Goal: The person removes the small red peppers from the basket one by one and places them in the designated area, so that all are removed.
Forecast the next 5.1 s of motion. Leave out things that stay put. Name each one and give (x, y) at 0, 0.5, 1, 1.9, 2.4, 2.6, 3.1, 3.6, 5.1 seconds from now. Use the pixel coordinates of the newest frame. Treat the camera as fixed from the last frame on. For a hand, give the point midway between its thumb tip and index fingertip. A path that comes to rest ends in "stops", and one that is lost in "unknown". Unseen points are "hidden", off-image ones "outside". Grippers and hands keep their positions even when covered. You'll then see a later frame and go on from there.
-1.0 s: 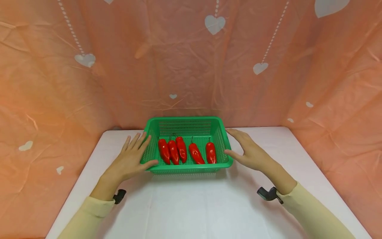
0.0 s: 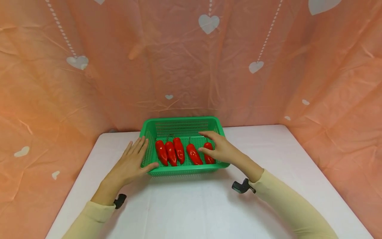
small red pepper: (193, 154) (193, 154) (193, 154) (193, 154) (193, 154) (193, 155) (193, 155) (192, 155) (194, 137)
right hand: (197, 142) (192, 144) (191, 146) (190, 148) (189, 150) (189, 150) (189, 151) (190, 154) (192, 133)

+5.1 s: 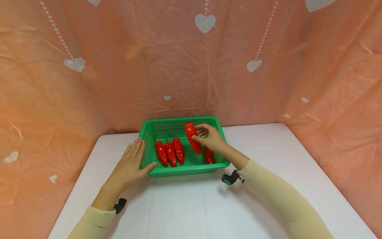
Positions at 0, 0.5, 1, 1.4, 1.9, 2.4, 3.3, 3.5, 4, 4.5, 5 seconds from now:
small red pepper: (193, 137) (206, 131) (221, 129) (232, 132) (236, 139) (237, 144) (237, 149) stops
right hand: (191, 133) (205, 127) (221, 125) (231, 128) (236, 135) (236, 141) (236, 146) (235, 146) (236, 146) (236, 147) (238, 143)

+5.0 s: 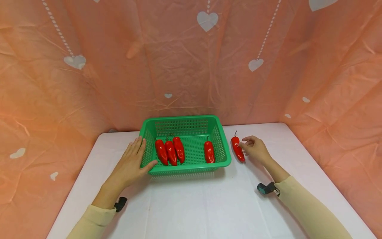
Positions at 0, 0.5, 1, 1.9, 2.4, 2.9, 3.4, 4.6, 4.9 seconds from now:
right hand: (239, 143) (237, 136) (230, 131) (205, 131) (192, 132) (182, 133) (177, 134) (177, 141) (178, 143)

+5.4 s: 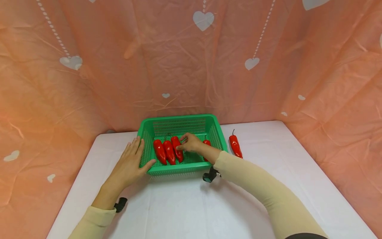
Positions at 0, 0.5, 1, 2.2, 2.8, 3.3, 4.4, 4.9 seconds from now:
small red pepper: (177, 149) (177, 149) (177, 149) (175, 151) (174, 151) (178, 149) (182, 135) (193, 132)
right hand: (176, 145) (176, 145) (175, 144) (174, 149) (173, 150) (178, 150) (180, 134) (192, 130)

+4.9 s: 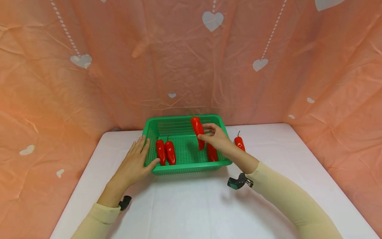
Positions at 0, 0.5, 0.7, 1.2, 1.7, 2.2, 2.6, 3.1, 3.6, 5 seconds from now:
small red pepper: (199, 133) (216, 130) (222, 129) (240, 129) (249, 138) (249, 143) (248, 145) stops
right hand: (198, 131) (216, 128) (222, 128) (239, 129) (250, 136) (250, 142) (249, 144) (251, 144) (250, 145) (250, 148)

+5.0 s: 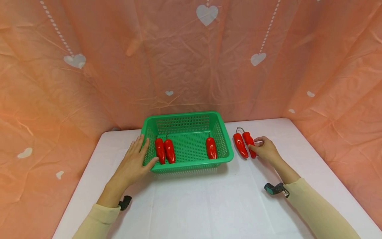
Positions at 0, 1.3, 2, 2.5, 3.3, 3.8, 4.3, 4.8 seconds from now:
right hand: (250, 144) (235, 133) (219, 132) (209, 136) (204, 140) (202, 141) (201, 141) (199, 141)

